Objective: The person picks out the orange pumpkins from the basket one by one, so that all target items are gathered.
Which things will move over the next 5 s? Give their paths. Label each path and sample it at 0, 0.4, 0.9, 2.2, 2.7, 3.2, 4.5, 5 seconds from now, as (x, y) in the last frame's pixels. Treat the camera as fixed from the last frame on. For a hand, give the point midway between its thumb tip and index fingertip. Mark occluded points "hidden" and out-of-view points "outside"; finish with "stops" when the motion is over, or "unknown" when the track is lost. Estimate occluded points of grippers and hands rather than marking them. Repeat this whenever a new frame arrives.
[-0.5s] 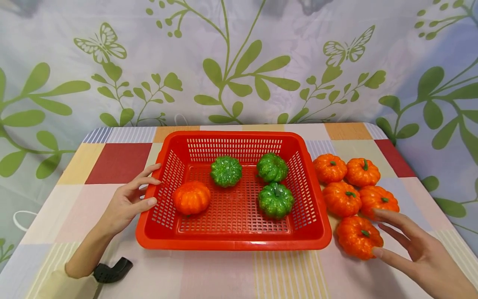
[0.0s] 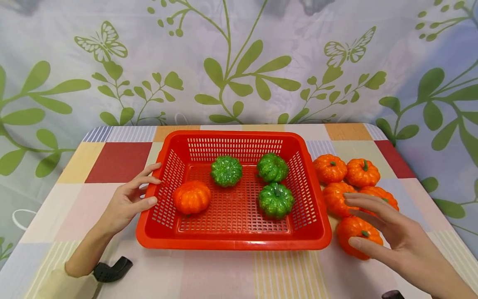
orange pumpkin: (192, 198) (192, 198) (192, 198) (189, 197) (189, 200) (188, 200) (201, 187) (222, 183)
right hand: (353, 221) (309, 212) (237, 197) (188, 198) (188, 199) (187, 198) (196, 184) (224, 181)

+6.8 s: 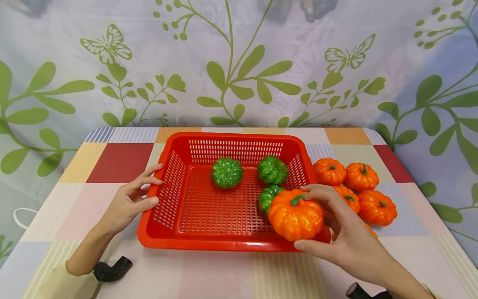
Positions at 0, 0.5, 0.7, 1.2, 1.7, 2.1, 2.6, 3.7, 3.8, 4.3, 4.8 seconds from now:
orange pumpkin: (296, 215) (313, 216) (320, 216) (334, 219) (360, 225) (381, 229) (395, 232) (404, 245) (402, 246) stops
right hand: (302, 221) (318, 216) (321, 220) (340, 223) (366, 223) (386, 228) (399, 228) (405, 238) stops

